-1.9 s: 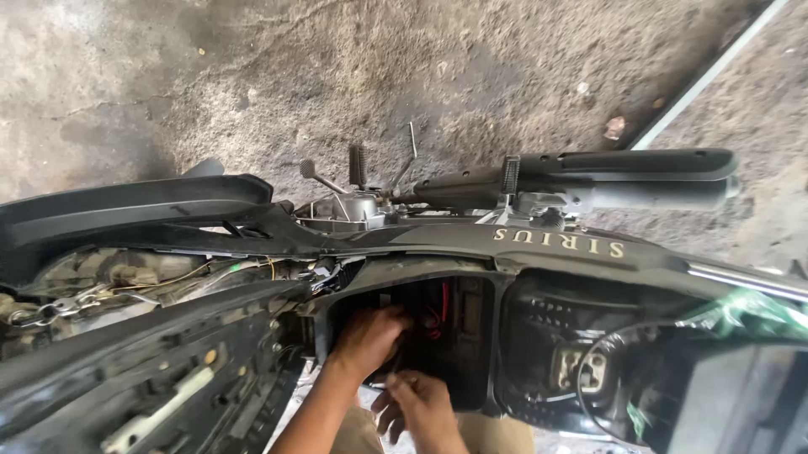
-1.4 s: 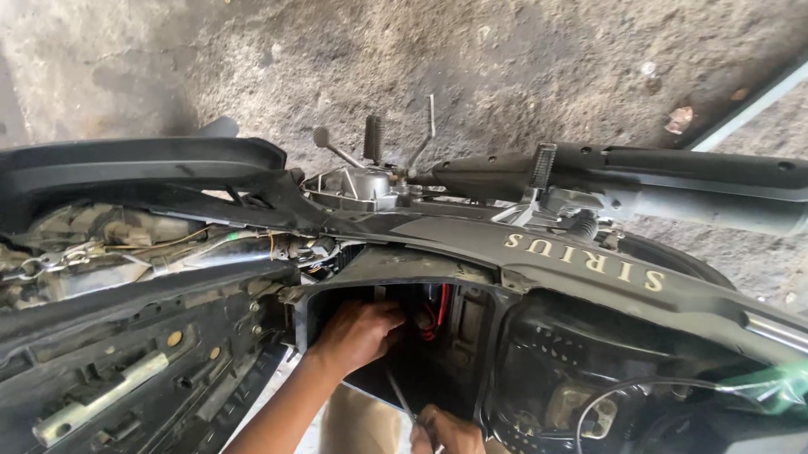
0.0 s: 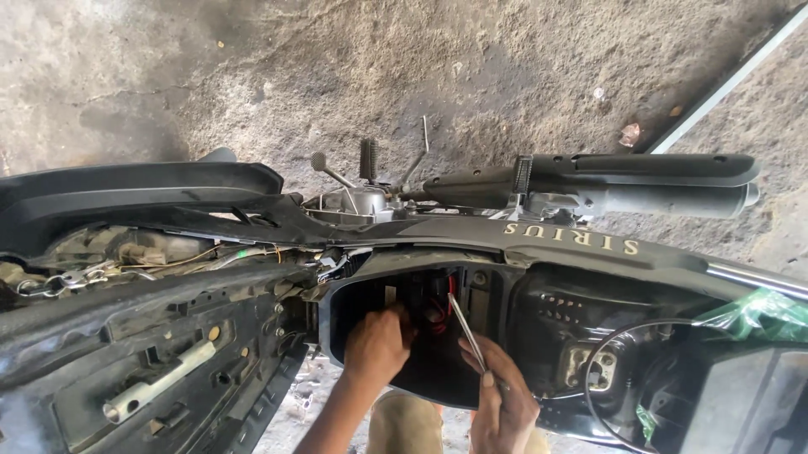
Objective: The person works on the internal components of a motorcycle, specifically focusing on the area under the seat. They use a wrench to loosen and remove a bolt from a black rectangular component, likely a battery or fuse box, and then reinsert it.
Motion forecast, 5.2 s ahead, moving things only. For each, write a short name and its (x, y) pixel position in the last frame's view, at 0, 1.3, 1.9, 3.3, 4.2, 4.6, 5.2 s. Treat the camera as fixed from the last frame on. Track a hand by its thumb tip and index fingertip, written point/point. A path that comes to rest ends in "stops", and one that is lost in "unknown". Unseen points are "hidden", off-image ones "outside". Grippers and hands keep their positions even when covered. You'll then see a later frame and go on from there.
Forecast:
black rectangular motorcycle battery: (404, 303) (400, 304) (406, 301) (419, 298) (431, 283) (435, 269) (440, 267)
slim metal wrench tool: (470, 338) (407, 383) (409, 375) (419, 350) (430, 337) (434, 327) (432, 328)
left hand: (413, 333)/(404, 322) (418, 303)/(381, 299) (422, 304)/(389, 300) (428, 308)/(398, 269) (442, 290)/(418, 264) (446, 278)/(418, 249) (450, 279)/(426, 253)
right hand: (490, 370)/(481, 343) (422, 344)/(420, 341) (418, 340)/(415, 334) (425, 335)/(426, 335) (434, 318)/(435, 320) (438, 309)/(438, 307) (436, 313)/(436, 303)

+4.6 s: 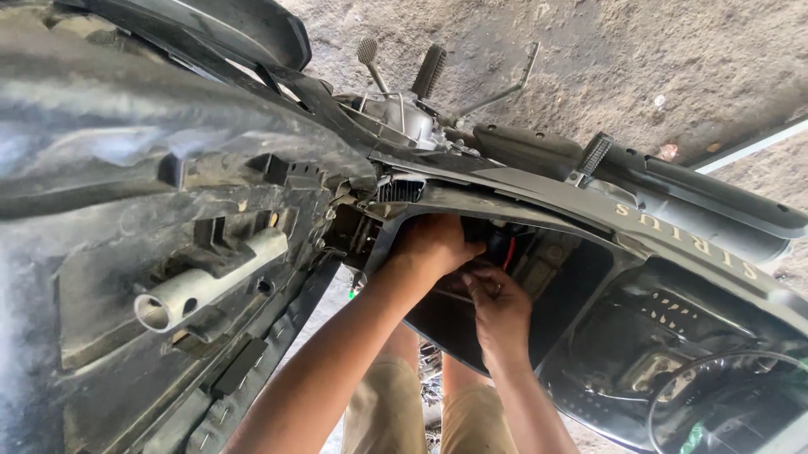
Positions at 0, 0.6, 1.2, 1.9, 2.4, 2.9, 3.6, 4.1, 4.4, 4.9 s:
black rectangular motorcycle battery: (470, 237) (473, 237) (472, 233) (472, 226) (471, 228) (468, 241) (477, 255) (473, 267) (478, 276) (471, 289)
slim metal wrench tool: (457, 296) (456, 296) (456, 294) (475, 296) (485, 299) (484, 305) (435, 368) (470, 353) (490, 341) (509, 328)
left hand: (481, 250)/(457, 209) (483, 253)/(460, 217) (483, 246)/(461, 208) (484, 240)/(455, 195) (479, 249)/(454, 201) (477, 264)/(447, 227) (481, 295)/(440, 238) (470, 313)/(441, 245) (492, 310)/(443, 258) (489, 318)/(429, 270)
right hand: (469, 279)/(467, 277) (468, 283)/(469, 273) (462, 279)/(463, 270) (458, 293)/(456, 279) (463, 296)/(463, 285) (466, 298)/(468, 284) (462, 366)/(454, 363) (509, 365)/(499, 356) (534, 347)/(522, 337) (547, 341)/(535, 326)

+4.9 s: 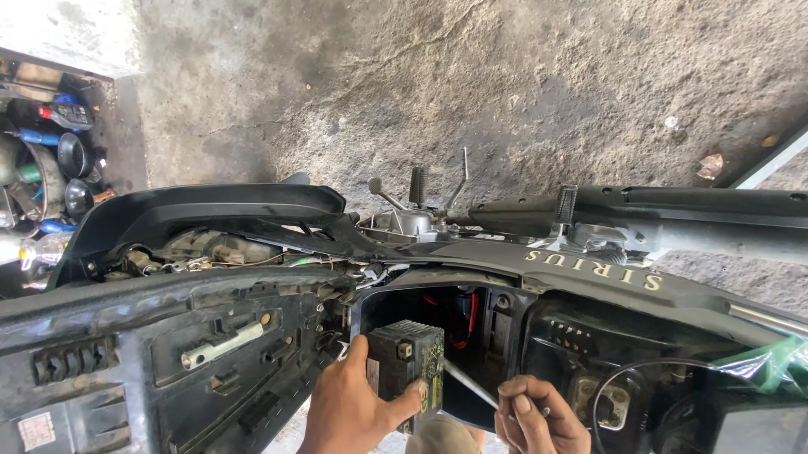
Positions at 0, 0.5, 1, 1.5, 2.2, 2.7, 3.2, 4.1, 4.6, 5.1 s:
black rectangular motorcycle battery: (405, 370) (406, 371) (409, 382) (400, 396) (397, 371) (384, 352) (387, 354) (437, 400) (432, 392) (440, 394)
slim metal wrench tool: (480, 392) (431, 358) (392, 330) (379, 341) hidden hidden hidden (475, 334) (562, 415) (499, 425)
left hand: (416, 390)/(376, 361) (426, 407)/(369, 367) (431, 425)/(383, 368) (411, 424)/(371, 386) (389, 375)/(393, 360) (361, 342)/(387, 348) (368, 352)/(372, 341) (436, 439)/(411, 363) (432, 433)/(423, 350) (437, 434)/(431, 352)
right hand: (519, 399)/(507, 387) (439, 347)/(428, 339) (428, 338)/(418, 335) (412, 342)/(401, 345) (416, 318)/(406, 321) (410, 306)/(405, 309) (406, 305)/(398, 307) (478, 365)/(471, 354) (582, 440)/(575, 450) (529, 415)/(531, 431)

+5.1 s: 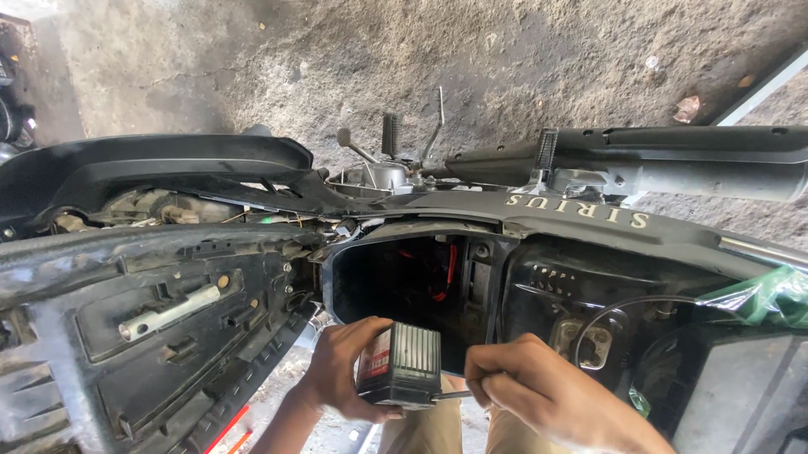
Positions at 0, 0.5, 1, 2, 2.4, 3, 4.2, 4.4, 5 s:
black rectangular motorcycle battery: (400, 366) (402, 370) (399, 448) outside outside outside (366, 418) (384, 385) (389, 346)
slim metal wrench tool: (460, 395) (460, 368) (503, 448) hidden hidden hidden hidden (417, 440) (421, 386)
left hand: (397, 407)/(390, 322) (393, 394)/(403, 345) outside/(410, 415) outside outside outside (353, 427)/(372, 391) (365, 391)/(383, 365) (363, 346)/(363, 312)
right hand: (491, 383)/(493, 398) (488, 343)/(494, 367) (526, 402)/(536, 426) unknown

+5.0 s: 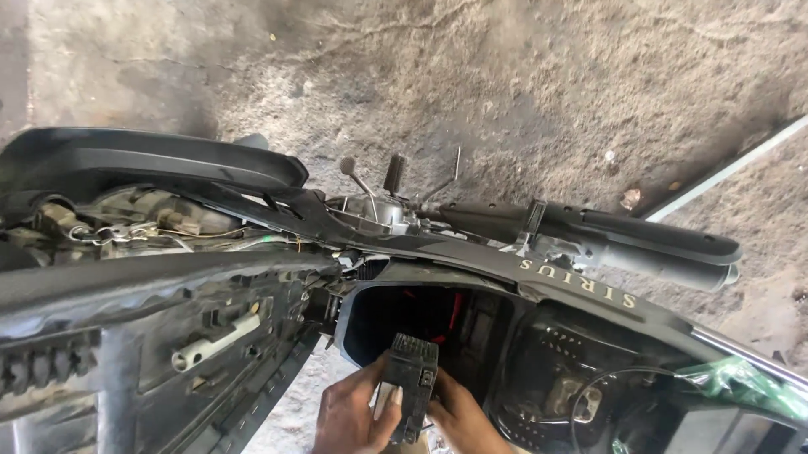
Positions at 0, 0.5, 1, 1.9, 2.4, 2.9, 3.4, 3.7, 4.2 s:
black rectangular motorcycle battery: (407, 385) (372, 366) (357, 337) (400, 311) (409, 310) stops
slim metal wrench tool: (427, 426) (405, 416) (394, 366) hidden hidden hidden hidden hidden hidden
left hand: (400, 390)/(390, 350) (390, 395)/(358, 361) (380, 362)/(341, 329) (426, 323)/(387, 313) (431, 324)/(394, 299) (428, 325)/(394, 313) (428, 321)/(390, 298) (426, 322)/(381, 291) (424, 319)/(385, 290)
right hand: (424, 405)/(415, 366) (411, 395)/(405, 375) (400, 330)/(402, 333) (429, 384)/(430, 375) (431, 387)/(428, 373) (426, 376)/(429, 351) (424, 384)/(426, 373) stops

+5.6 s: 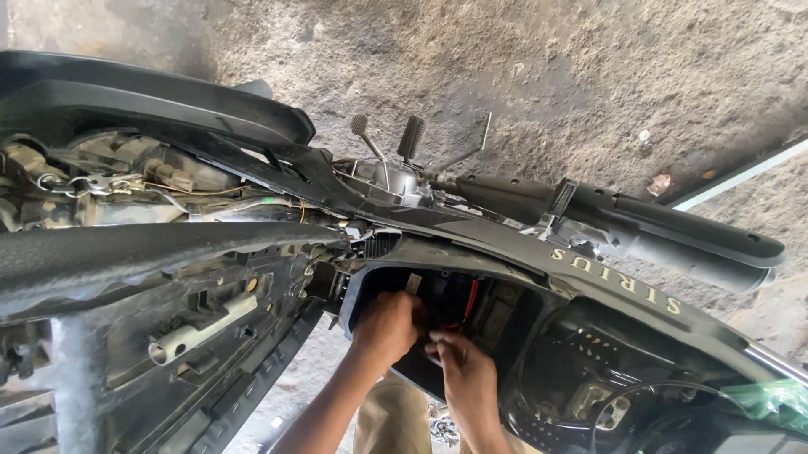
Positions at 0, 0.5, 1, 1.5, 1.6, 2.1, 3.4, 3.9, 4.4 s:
right hand: (440, 345)/(436, 335) (426, 335)/(425, 332) (426, 332)/(425, 327) (425, 332)/(428, 324) (424, 332)/(428, 321) (425, 330)/(427, 322) (431, 334)/(431, 327) (434, 331)/(436, 323) (444, 357)/(449, 342)

